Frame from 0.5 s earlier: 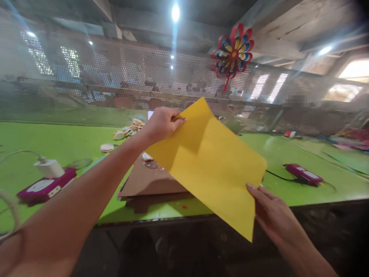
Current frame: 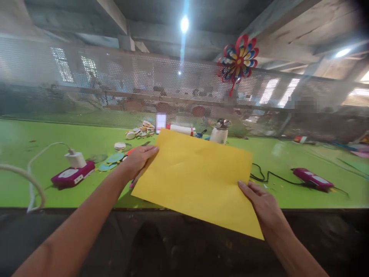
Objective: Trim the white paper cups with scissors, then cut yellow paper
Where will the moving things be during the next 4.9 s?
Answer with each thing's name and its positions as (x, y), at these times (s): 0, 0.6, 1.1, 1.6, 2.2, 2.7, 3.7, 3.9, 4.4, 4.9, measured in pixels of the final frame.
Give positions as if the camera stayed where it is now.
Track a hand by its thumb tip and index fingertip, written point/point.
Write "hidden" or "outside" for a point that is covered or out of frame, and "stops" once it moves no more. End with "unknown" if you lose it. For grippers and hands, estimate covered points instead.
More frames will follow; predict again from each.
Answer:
yellow paper sheet: (197, 181) (220, 172) (206, 181) (196, 171) (192, 167) (192, 162) stops
left hand: (160, 151)/(164, 151) (207, 224)/(208, 194) (179, 202)/(188, 199) (174, 189)/(180, 188) (182, 192)/(183, 193) (180, 182)/(177, 188) (178, 180)/(177, 182) stops
right hand: (237, 185)/(235, 182) (239, 198)/(237, 193) (246, 224)/(245, 224) (227, 197)/(218, 197) (219, 189)/(213, 188) (213, 181)/(210, 186) (210, 179)/(215, 183) stops

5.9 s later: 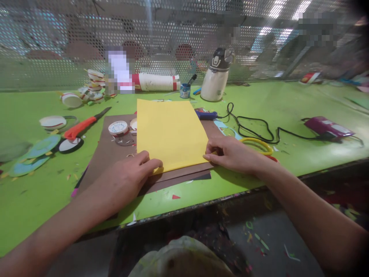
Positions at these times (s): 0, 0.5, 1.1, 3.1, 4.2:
yellow paper sheet: (170, 134) (171, 133) (172, 134) (175, 137) (175, 139)
left hand: (152, 171)/(156, 172) (150, 175)/(174, 169) (153, 179)/(176, 170) unknown
right hand: (207, 156)/(211, 158) (209, 156)/(200, 152) (199, 171)/(178, 169) (217, 160)/(212, 162) (216, 165)/(213, 169)

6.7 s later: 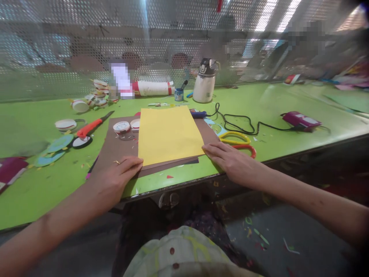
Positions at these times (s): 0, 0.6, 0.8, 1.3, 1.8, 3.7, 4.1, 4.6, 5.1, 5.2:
yellow paper sheet: (169, 135) (166, 131) (172, 122) (167, 141) (170, 135) (164, 132) stops
large scissors with red and yellow handles: (229, 142) (229, 142) (229, 142) (229, 142) (228, 149) (202, 196) (201, 200) (198, 197) (196, 195) (196, 195)
right hand: (224, 162)/(206, 154) (197, 149)/(200, 151) (203, 138)/(201, 144) (180, 189)/(164, 182) (245, 153)/(238, 149) (208, 219)/(196, 202) (198, 208)/(190, 200) unknown

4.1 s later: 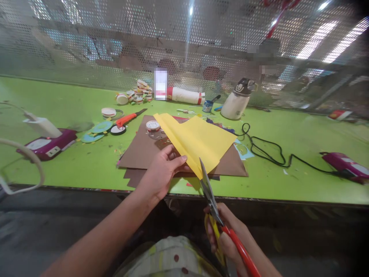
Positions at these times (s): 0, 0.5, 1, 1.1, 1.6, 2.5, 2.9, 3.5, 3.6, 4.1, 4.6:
large scissors with red and yellow handles: (218, 219) (215, 214) (212, 210) (213, 210) (212, 211) (211, 213) stops

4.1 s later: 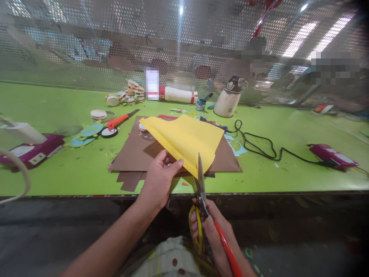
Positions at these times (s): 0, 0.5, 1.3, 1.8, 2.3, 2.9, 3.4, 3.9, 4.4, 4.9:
yellow paper sheet: (186, 141) (186, 141) (187, 141) (187, 141) (190, 142) (192, 142) (192, 142) (195, 144) (199, 147) (200, 149)
large scissors with red and yellow handles: (204, 209) (204, 210) (205, 210) (205, 212) (206, 212) (206, 215) (206, 216) (206, 217) (205, 218) (204, 222)
left hand: (187, 160)/(183, 151) (187, 160)/(183, 151) (188, 159)/(186, 152) (187, 160)/(185, 152) (192, 160)/(188, 151) (191, 161)/(187, 150) (187, 159)/(186, 151) (190, 161)/(187, 152) (187, 158)/(188, 154) (190, 158)/(190, 155)
right hand: (199, 212)/(192, 204) (202, 213)/(193, 205) (203, 214)/(193, 206) (205, 214)/(194, 208) (206, 214)/(195, 211) (208, 218)/(195, 214) (206, 217)/(194, 214) (207, 221)/(195, 216) (206, 224)/(195, 218) (205, 228)/(194, 223)

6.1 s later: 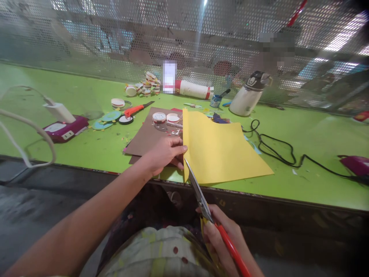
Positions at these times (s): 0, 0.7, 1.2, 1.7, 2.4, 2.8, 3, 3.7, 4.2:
yellow paper sheet: (219, 149) (227, 154) (227, 158) (229, 159) (226, 158) (223, 158) (223, 158) (219, 156) (219, 155)
large scissors with red and yellow handles: (206, 213) (211, 219) (212, 226) (210, 223) (211, 230) (212, 230) (211, 229) (209, 226) (210, 226)
left hand: (193, 150)/(192, 151) (190, 166)/(190, 170) (194, 173)/(192, 178) (196, 173)/(192, 177) (194, 164)/(194, 168) (194, 165)/(194, 168) (193, 164)/(194, 168) stops
right hand: (204, 220)/(196, 215) (207, 226)/(199, 219) (206, 232)/(198, 222) (206, 229)/(196, 218) (207, 238)/(199, 225) (208, 238)/(199, 227) (207, 238)/(199, 227) (204, 232)/(197, 227) (204, 231)/(197, 224)

